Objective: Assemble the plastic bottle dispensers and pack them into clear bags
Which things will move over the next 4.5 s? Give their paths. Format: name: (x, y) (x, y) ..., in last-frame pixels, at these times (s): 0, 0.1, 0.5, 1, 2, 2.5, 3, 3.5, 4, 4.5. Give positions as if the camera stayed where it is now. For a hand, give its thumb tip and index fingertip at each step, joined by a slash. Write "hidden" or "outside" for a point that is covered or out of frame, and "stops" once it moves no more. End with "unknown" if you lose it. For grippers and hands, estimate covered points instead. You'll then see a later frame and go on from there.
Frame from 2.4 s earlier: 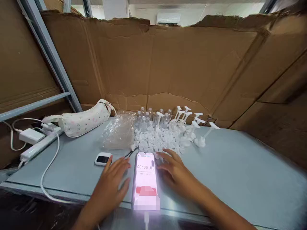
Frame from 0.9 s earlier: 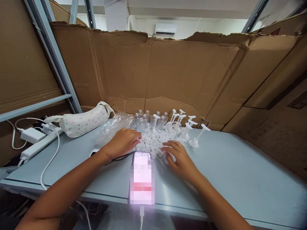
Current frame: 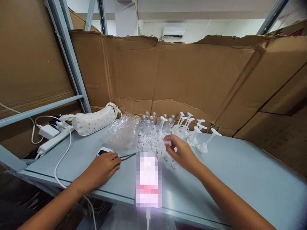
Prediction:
small white device with lanyard: (104, 152) (104, 151) (99, 150) (94, 136) (92, 138) stops
clear ribbed dispenser bottle: hidden hidden (145, 124) (145, 125) (144, 126) (154, 136) (150, 150) (151, 153) (150, 154) (150, 156)
white nozzle cap: (166, 142) (164, 134) (149, 117) (144, 120) (145, 116) (169, 126) (167, 145) (165, 148) (165, 150) (167, 152)
left hand: (119, 165)/(119, 167) (113, 165)/(115, 168) (93, 157)/(94, 157) (98, 142)/(96, 142) (131, 142)/(132, 136) (158, 147)/(155, 132) (153, 157)/(155, 143) (151, 156)/(154, 143) (151, 157)/(155, 144) (153, 163)/(156, 149)
right hand: (167, 144)/(164, 143) (162, 137)/(160, 132) (149, 118)/(147, 117) (145, 123)/(141, 121) (148, 118)/(144, 115) (167, 126)/(169, 126) (168, 145)/(167, 144) (167, 144)/(169, 157) (166, 145)/(165, 154) (163, 155)/(161, 151)

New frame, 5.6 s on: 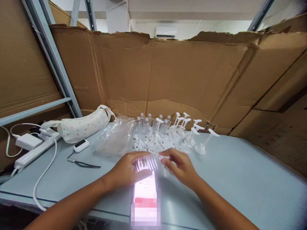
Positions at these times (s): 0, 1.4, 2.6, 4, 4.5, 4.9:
clear ribbed dispenser bottle: (146, 164) (147, 164) (141, 153) (143, 154) (145, 155) (147, 167)
white nozzle cap: (164, 158) (165, 157) (154, 143) (124, 147) (124, 151) (121, 169)
white plunger with lid: (192, 137) (192, 137) (192, 137) (183, 161) (183, 160) (185, 161)
left hand: (149, 171)/(154, 158) (152, 172)/(153, 158) (147, 156)/(147, 146) (144, 155)/(140, 145) (148, 162)/(142, 148) (148, 180)/(146, 159)
right hand: (161, 158)/(160, 158) (209, 225)/(197, 215) unknown

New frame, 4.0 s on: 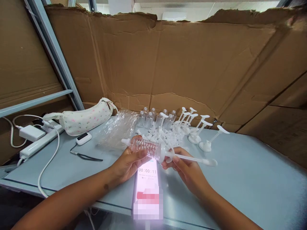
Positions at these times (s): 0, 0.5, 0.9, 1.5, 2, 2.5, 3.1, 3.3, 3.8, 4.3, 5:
clear ribbed dispenser bottle: (146, 149) (149, 151) (150, 163) (153, 177) (160, 159) (157, 168) (152, 156) (153, 157) (155, 161) (156, 157) (156, 154)
white nozzle cap: (126, 142) (126, 145) (124, 164) (131, 190) (138, 163) hidden hidden hidden hidden hidden hidden
white plunger with lid: (189, 158) (190, 157) (193, 159) (181, 158) (202, 149) (196, 152) (182, 147) (177, 151) (175, 156) (178, 155) (176, 162)
left hand: (148, 151)/(143, 140) (151, 159)/(145, 143) (151, 176)/(150, 155) (151, 188)/(160, 186) (149, 150)/(157, 151) (159, 180)/(164, 159) (151, 167)/(154, 147) (151, 168)/(155, 148) (153, 172)/(155, 151) (152, 165)/(152, 151) (151, 163)/(153, 148)
right hand: (172, 156)/(168, 159) (176, 155)/(172, 161) (177, 159)/(175, 167) (171, 155)/(174, 174) (185, 151)/(183, 161) (180, 156)/(178, 166) (194, 147)/(196, 132) (180, 153)/(176, 142) (180, 154)/(176, 140) (181, 157)/(178, 146) (178, 157)/(173, 151)

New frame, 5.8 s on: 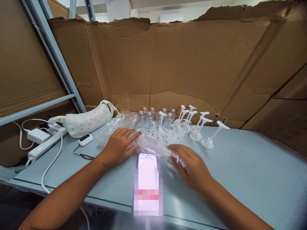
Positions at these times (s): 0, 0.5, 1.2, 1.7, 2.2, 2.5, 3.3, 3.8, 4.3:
clear ribbed dispenser bottle: (153, 146) (157, 145) (171, 134) (172, 135) (161, 142) (168, 141) (153, 171) (140, 183) (135, 182)
white nozzle cap: (138, 137) (141, 138) (152, 125) (149, 128) (142, 138) (147, 141) (136, 184) (120, 196) (119, 191)
white plunger with lid: (175, 156) (180, 152) (197, 144) (199, 142) (186, 145) (192, 140) (173, 153) (164, 169) (158, 162)
clear plastic bag: (122, 125) (120, 131) (107, 108) (87, 184) (118, 185) (121, 185) (134, 187) (120, 195) (120, 202)
left hand: (138, 147)/(141, 134) (111, 142)/(117, 139) (65, 112)/(62, 112) (113, 122)/(114, 124) (137, 135)/(136, 138) (141, 137)/(139, 140) (153, 148)/(152, 153) (155, 136)/(155, 142) (146, 110)/(152, 114)
right hand: (173, 156)/(167, 151) (177, 153)/(173, 149) (192, 146)/(189, 140) (194, 145)/(189, 141) (186, 147)/(181, 145) (193, 141)/(188, 142) (174, 153)/(173, 160) (168, 172)/(156, 166) (171, 148)/(159, 149)

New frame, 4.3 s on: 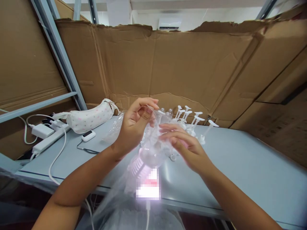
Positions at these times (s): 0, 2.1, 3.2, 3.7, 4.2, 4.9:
clear ribbed dispenser bottle: (143, 163) (166, 140) (164, 144) (164, 143) hidden hidden
white plunger with lid: (161, 148) (179, 142) (174, 149) (173, 148) (176, 155) (181, 166)
clear plastic bag: (140, 165) (177, 155) (177, 160) (175, 156) (168, 136) (170, 135)
left hand: (153, 106)/(157, 110) (139, 139)/(145, 140) (145, 138)/(145, 132) (145, 126)/(148, 127) (145, 141)/(148, 137) (150, 146)/(150, 143)
right hand: (171, 138)/(160, 140) (176, 147)/(174, 148) (174, 160)/(171, 155) (174, 157)/(170, 151) (176, 147)/(174, 135) (175, 142)/(174, 137)

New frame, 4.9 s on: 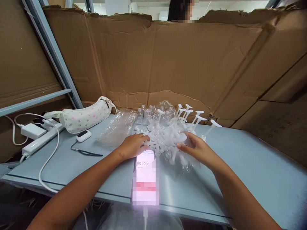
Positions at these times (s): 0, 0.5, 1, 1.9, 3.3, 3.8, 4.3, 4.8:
clear ribbed dispenser bottle: hidden (174, 158) (174, 158) (174, 158) (174, 158) (174, 158) (174, 158) (176, 170)
white plunger with lid: (185, 164) (185, 164) (185, 164) (185, 164) (185, 164) (185, 164) (185, 164) (184, 187)
clear plastic bag: (170, 136) (170, 140) (170, 140) (172, 143) (168, 137) (168, 139) (168, 140) (171, 159)
small white nozzle tip: hidden hidden hidden hidden hidden hidden (149, 140) (141, 124)
left hand: (149, 147)/(149, 143) (145, 144)/(146, 142) (146, 145)/(146, 145) (140, 131)/(141, 130) (152, 148)/(153, 147) (145, 146)/(148, 143) (147, 143)/(148, 145) (136, 126)/(139, 124)
right hand: (175, 144)/(174, 138) (174, 146)/(173, 141) (173, 146)/(173, 142) (173, 146)/(176, 146) (173, 145)/(172, 138) (172, 146)/(172, 140) (172, 146)/(171, 140) (169, 156)/(168, 153)

